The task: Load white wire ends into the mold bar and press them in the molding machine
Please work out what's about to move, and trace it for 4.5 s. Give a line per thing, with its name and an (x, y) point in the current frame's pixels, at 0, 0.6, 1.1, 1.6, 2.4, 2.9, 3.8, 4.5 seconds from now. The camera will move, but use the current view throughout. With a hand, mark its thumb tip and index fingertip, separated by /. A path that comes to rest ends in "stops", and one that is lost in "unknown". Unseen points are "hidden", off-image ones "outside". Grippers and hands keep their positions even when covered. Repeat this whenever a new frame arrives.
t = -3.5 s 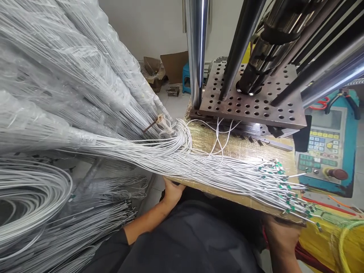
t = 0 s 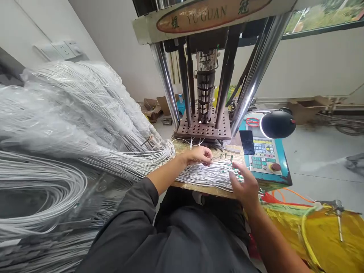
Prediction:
slotted steel mold bar: (227, 151) (227, 151) (227, 151) (227, 151) (227, 151) (227, 151) (227, 149) (227, 158)
left hand: (216, 164)/(211, 159) (212, 162)/(212, 160) (194, 167)/(208, 162) (204, 164)/(205, 163) (217, 154)/(213, 157) (218, 164)/(215, 164) (227, 160)/(220, 161) (230, 170)/(224, 174)
right hand: (230, 172)/(231, 163) (216, 165)/(218, 165) (217, 165)/(218, 165) (219, 169)/(219, 168) (225, 162)/(224, 156) (233, 160)/(228, 157) (232, 157)/(228, 155) (239, 171)/(236, 164)

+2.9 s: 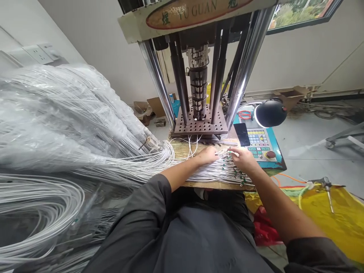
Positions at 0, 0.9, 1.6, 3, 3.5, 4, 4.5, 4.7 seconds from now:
slotted steel mold bar: (224, 143) (225, 143) (226, 152) (231, 145) stops
left hand: (218, 158)/(215, 159) (228, 153)/(221, 155) (232, 162)/(226, 167) (215, 158)/(217, 148) (212, 161)/(215, 160) (196, 170)/(199, 163) (178, 147)/(179, 149) (179, 145)/(182, 145)
right hand: (232, 153)/(227, 150) (231, 149)/(227, 148) (240, 163)/(235, 156) (240, 151)/(236, 147) (238, 150)/(235, 147) (216, 158)/(213, 152) (203, 168)/(201, 161) (198, 172)/(198, 165)

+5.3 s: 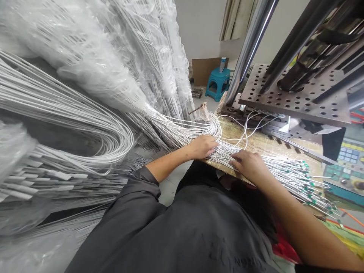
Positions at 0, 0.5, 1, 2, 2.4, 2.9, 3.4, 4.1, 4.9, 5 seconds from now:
small bunch of green-tipped white wires: hidden hidden (261, 147) (330, 128) (334, 106) (318, 187) (341, 190) (346, 191) (326, 183) (326, 184)
left hand: (214, 150)/(218, 147) (224, 152)/(224, 154) (242, 145)/(230, 145) (318, 131)/(286, 132) (305, 126)/(277, 130) (287, 184)/(263, 182) (337, 202)/(304, 195) (338, 191)/(314, 189) (312, 179)/(302, 178) (309, 180)/(299, 180)
right hand: (231, 160)/(232, 158) (234, 157)/(233, 156) (287, 171)/(280, 160) (313, 185)/(340, 172) (337, 193)/(348, 182) outside/(357, 168) outside outside/(357, 172) outside/(339, 171) outside/(337, 171)

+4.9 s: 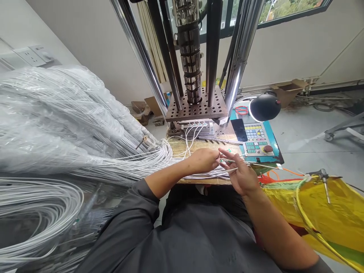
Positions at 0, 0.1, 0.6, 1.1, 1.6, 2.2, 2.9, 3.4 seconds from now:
small bunch of green-tipped white wires: (224, 161) (224, 162) (223, 162) (226, 155) (226, 156) (225, 160) (218, 166) (220, 167)
right hand: (237, 152)/(224, 151) (237, 152)/(224, 151) (233, 155)/(225, 155) (243, 147)/(230, 153) (247, 143)/(236, 156) (247, 144)/(235, 157) (243, 150)/(229, 165) (258, 157)/(232, 168)

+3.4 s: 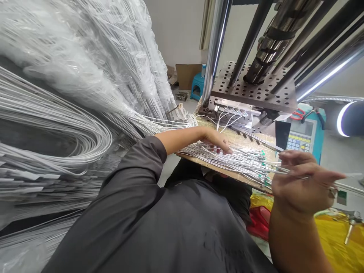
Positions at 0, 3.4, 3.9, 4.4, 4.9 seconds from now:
small bunch of green-tipped white wires: (272, 168) (257, 192) (260, 188) (259, 193) (240, 160)
left hand: (227, 156)/(225, 156) (259, 204)/(267, 182) (263, 195)/(257, 197) (265, 199)/(254, 202) (251, 160)/(242, 168)
right hand: (363, 180)/(291, 176) (272, 184)/(259, 190) (352, 206)/(312, 180) (271, 195)/(265, 178) (273, 143)/(270, 136)

